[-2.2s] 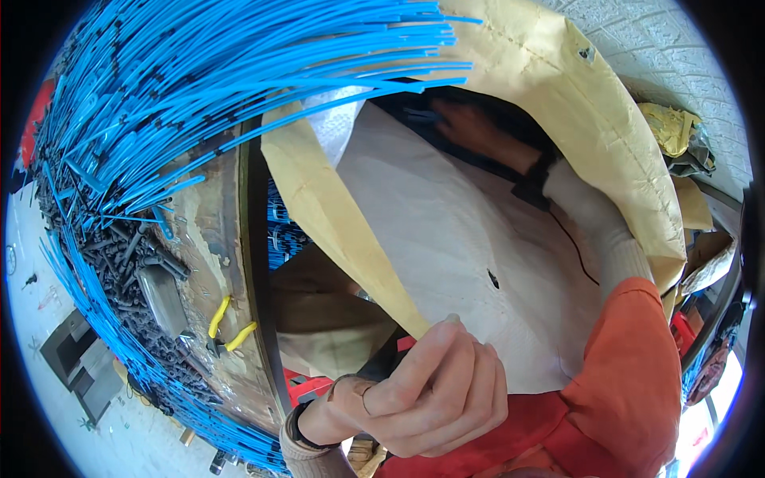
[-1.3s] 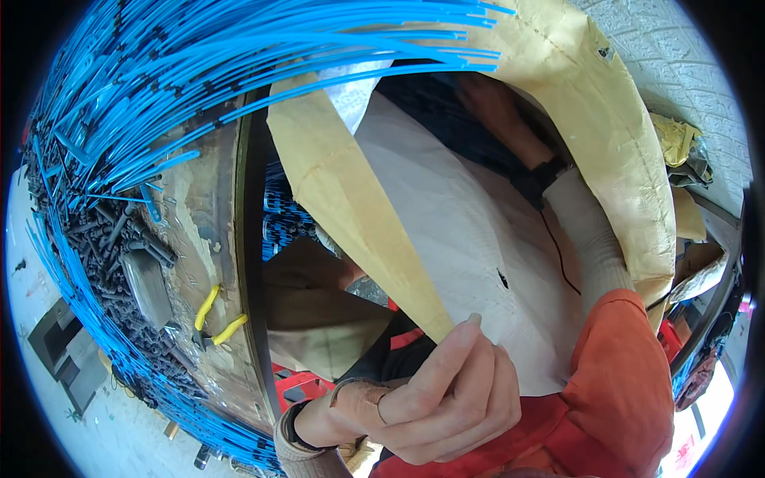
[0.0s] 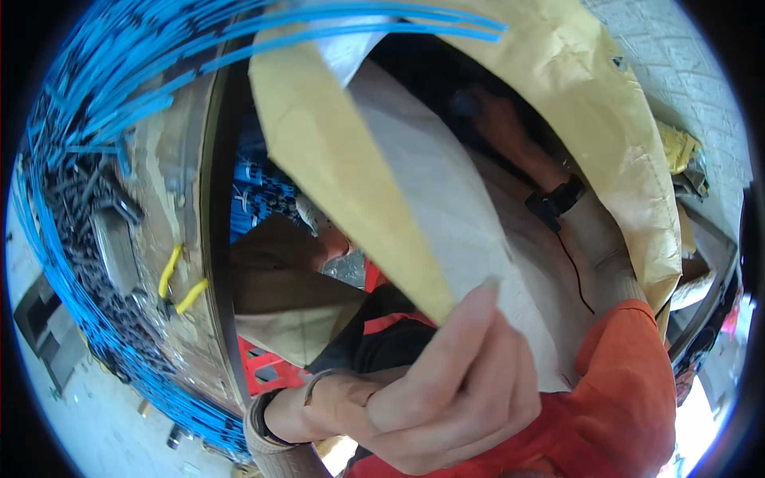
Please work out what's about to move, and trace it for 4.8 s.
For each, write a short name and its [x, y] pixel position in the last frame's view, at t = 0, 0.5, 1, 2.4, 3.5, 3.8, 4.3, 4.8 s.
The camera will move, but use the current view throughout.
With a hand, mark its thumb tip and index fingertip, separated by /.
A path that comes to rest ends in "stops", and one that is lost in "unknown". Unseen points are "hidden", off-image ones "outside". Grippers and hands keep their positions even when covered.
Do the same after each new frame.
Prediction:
tan paper sack with white lining: [472, 161] [476, 161] [569, 188] [568, 207] [547, 210] [535, 207] [554, 198] [520, 182]
large bundle of blue umbrella ribs: [469, 105] [495, 103] hidden hidden hidden [424, 125] [422, 107] [418, 89]
left hand: [478, 342]/[482, 338] [471, 351]/[476, 341] [382, 333]/[404, 314] [363, 334]/[392, 308] [390, 327]/[430, 304] [393, 326]/[426, 308] [403, 323]/[443, 310] [410, 327]/[442, 310]
right hand: [474, 111]/[462, 92] [487, 110]/[494, 85] [445, 99]/[450, 87] [503, 246]/[500, 232] [479, 178]/[476, 169] [434, 144]/[429, 134] [463, 140]/[460, 133] [424, 85]/[426, 80]

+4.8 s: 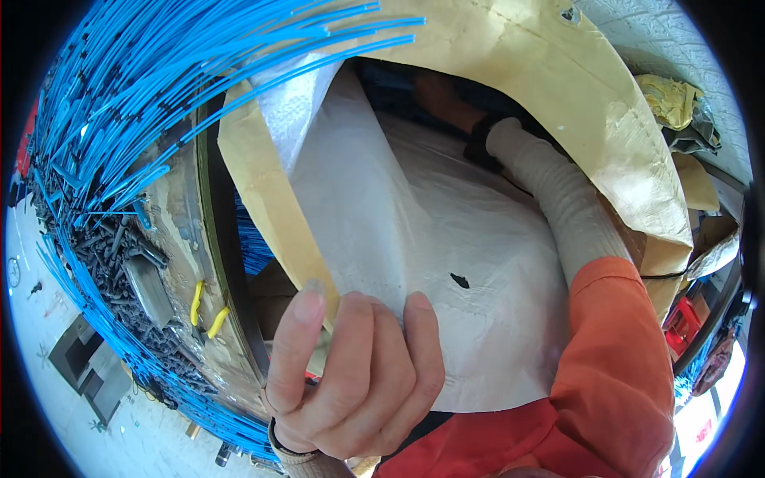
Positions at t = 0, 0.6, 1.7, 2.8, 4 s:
tan paper sack with white lining: [460, 185] [466, 200] [516, 303] [525, 129] [525, 129]
large bundle of blue umbrella ribs: [412, 91] [446, 150] [582, 337] hidden hidden
left hand: [385, 333]/[411, 316] [392, 326]/[415, 313] [371, 368]/[391, 363] [420, 247]/[430, 227] [403, 263]/[406, 235]
right hand: [418, 86]/[419, 81] [449, 159]/[444, 145] [439, 322]/[542, 334] unknown

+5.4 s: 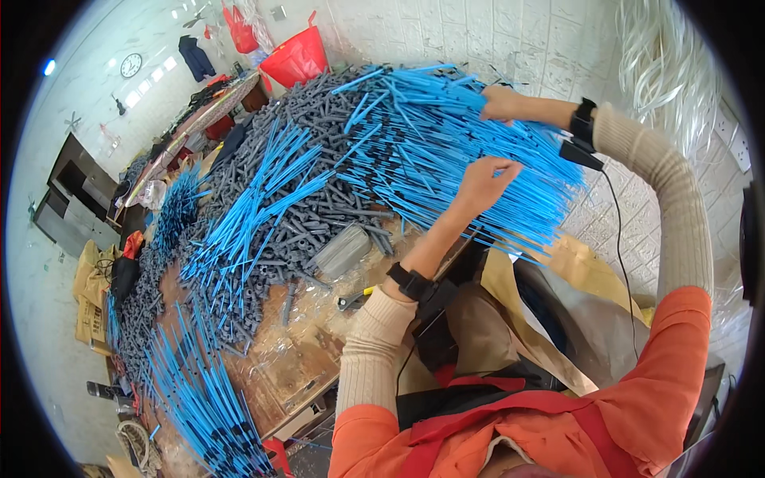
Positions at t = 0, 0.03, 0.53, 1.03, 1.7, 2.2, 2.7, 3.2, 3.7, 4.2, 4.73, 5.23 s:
tan paper sack with white lining: [568, 311] [568, 311] [568, 311] [568, 311] [568, 311] [568, 311] [568, 311] [560, 328] [562, 306] [538, 302] [585, 289] [580, 276]
large bundle of blue umbrella ribs: [448, 93] [440, 86] [378, 33] [251, 111] [206, 144] [246, 189] stops
left hand: [509, 155]/[508, 149] [497, 161]/[494, 149] [484, 222]/[489, 207] [480, 273]/[487, 254] [406, 280]/[410, 265] [377, 289]/[380, 274] [411, 283]/[423, 269] [510, 338]/[521, 336] [517, 320]/[531, 316] [503, 337]/[521, 328] [550, 284]/[568, 263] [491, 337]/[503, 329]
right hand: [490, 129]/[487, 120] [485, 122]/[487, 114] [459, 53]/[458, 40] [344, 83]/[322, 67] [296, 94]/[271, 83] [300, 142]/[278, 135] [402, 129]/[376, 116] [583, 340]/[580, 332] [534, 319]/[534, 312] [539, 299]/[538, 302] [669, 373]/[655, 362] [539, 305]/[551, 284]

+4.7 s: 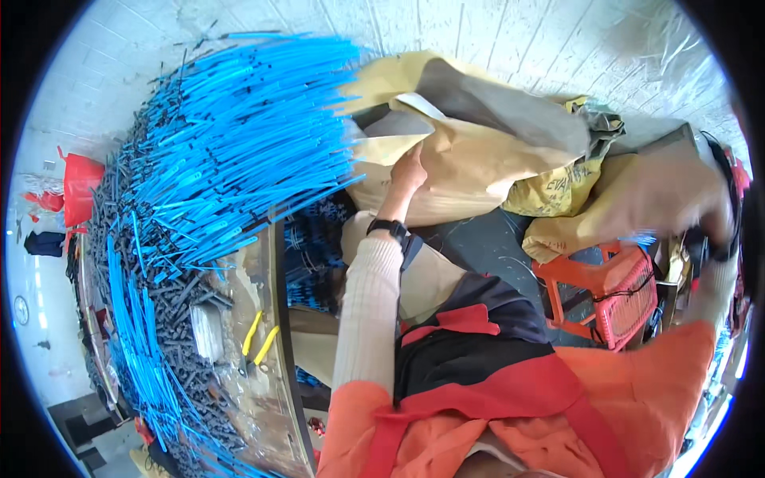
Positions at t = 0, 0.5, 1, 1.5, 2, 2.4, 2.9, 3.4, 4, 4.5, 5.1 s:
tan paper sack with white lining: [460, 143] [448, 133] [434, 147] [388, 240] stops
left hand: [419, 166]/[421, 133] [391, 279]/[397, 260] [395, 325]/[396, 305] [406, 414]/[401, 401] [324, 439]/[314, 428] [305, 370]/[302, 352] [351, 320]/[334, 310] [346, 422]/[331, 409] [251, 440]/[247, 435] [275, 470]/[272, 466] [277, 474]/outside
right hand: [632, 240]/[598, 227] [430, 188]/[426, 160] [434, 226]/[429, 214] [380, 262]/[355, 252] [226, 425]/[224, 423] [240, 389]/[238, 385] [411, 371]/[399, 359] [191, 394]/[192, 391] [187, 414]/[184, 413] outside [245, 477]/[238, 477]

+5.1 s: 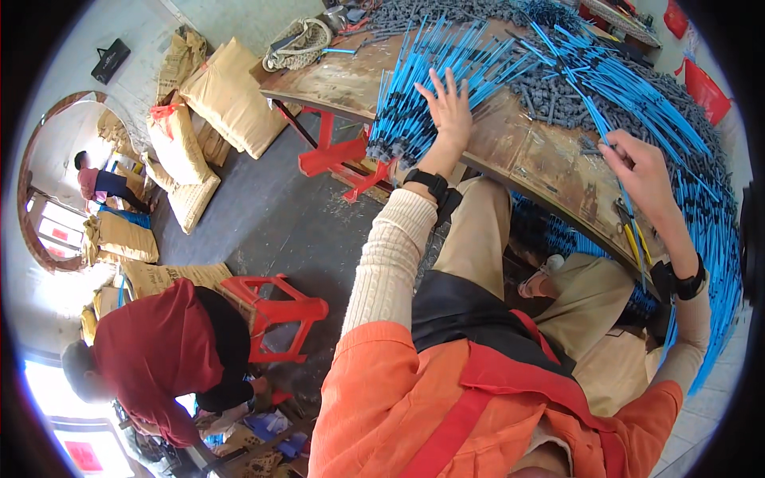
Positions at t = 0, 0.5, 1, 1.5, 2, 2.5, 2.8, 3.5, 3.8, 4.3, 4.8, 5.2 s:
small bunch of blue ribs with black tips: [592, 110] [592, 149] [552, 180] [570, 172] [564, 169] [533, 148] [545, 125] [556, 154] [564, 169] [545, 151] [533, 143] [553, 149]
blue rib with black joints: hidden hidden hidden hidden hidden [650, 70] [615, 102] [580, 178] [573, 181] hidden hidden hidden
blue rib with black joints: hidden hidden hidden hidden hidden hidden hidden hidden hidden outside [561, 132] hidden
left hand: [468, 108]/[464, 77] [558, 127]/[554, 107] [549, 145]/[547, 153] [573, 164]/[578, 163] [565, 150]/[569, 151] [537, 94]/[528, 78] [562, 95]/[561, 84] [552, 132]/[553, 134] [577, 177]/[576, 176] [547, 142]/[545, 137] [540, 113]/[539, 103] [561, 144]/[555, 145]
right hand: [607, 150]/[610, 143] [596, 181]/[603, 178] [574, 221]/[578, 219] [627, 71]/[627, 66] [648, 71]/[644, 62] [643, 82]/[632, 65] [631, 113]/[625, 93] [606, 234]/[607, 222] [613, 118]/[615, 114] [611, 19]/[611, 12] [575, 155]/[571, 146] [598, 86]/[598, 82]

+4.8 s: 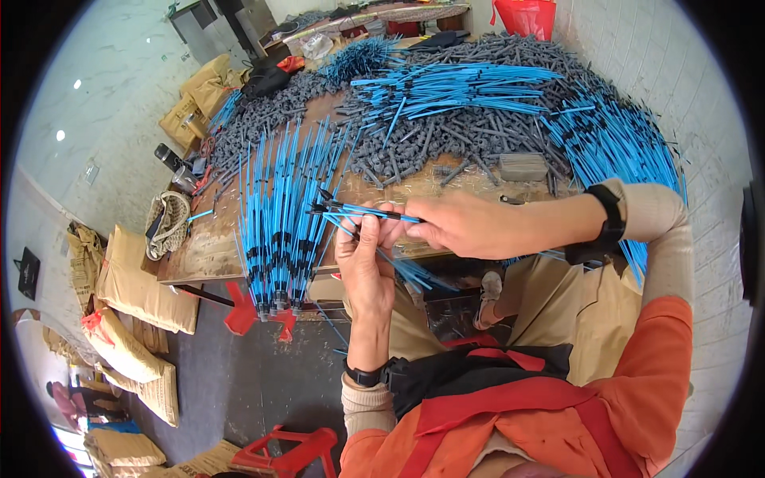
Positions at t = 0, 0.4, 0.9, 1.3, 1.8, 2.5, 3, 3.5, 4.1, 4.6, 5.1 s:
small bunch of blue ribs with black tips: [377, 245] [393, 245] [380, 227] [385, 228] [405, 255] [411, 245] [381, 246] [389, 251] [405, 238] [400, 237] [412, 229]
blue rib with black joints: hidden hidden [431, 81] [416, 213] [457, 263] hidden hidden hidden hidden hidden hidden
tangled cluster of blue ribs: hidden hidden hidden hidden hidden [421, 38] [408, 113] [430, 222] [470, 217] [457, 246] [465, 246]
left hand: [365, 215]/[361, 201] [397, 235]/[393, 238] [374, 208]/[374, 194] [382, 206]/[377, 194] [438, 263]/[428, 251] [412, 226]/[414, 222] [355, 187]/[364, 177] [375, 206]/[374, 200] [399, 191]/[401, 187] [422, 203]/[413, 202] [415, 195]/[413, 189]
right hand: [417, 231]/[411, 221] [418, 116]/[416, 112] [449, 55]/[440, 48] [433, 223]/[439, 231] [431, 82]/[426, 77] [440, 33]/[432, 22] [427, 130]/[430, 131] [421, 221]/[413, 217] [463, 204]/[439, 226] [447, 243]/[433, 243] [456, 237]/[441, 241]

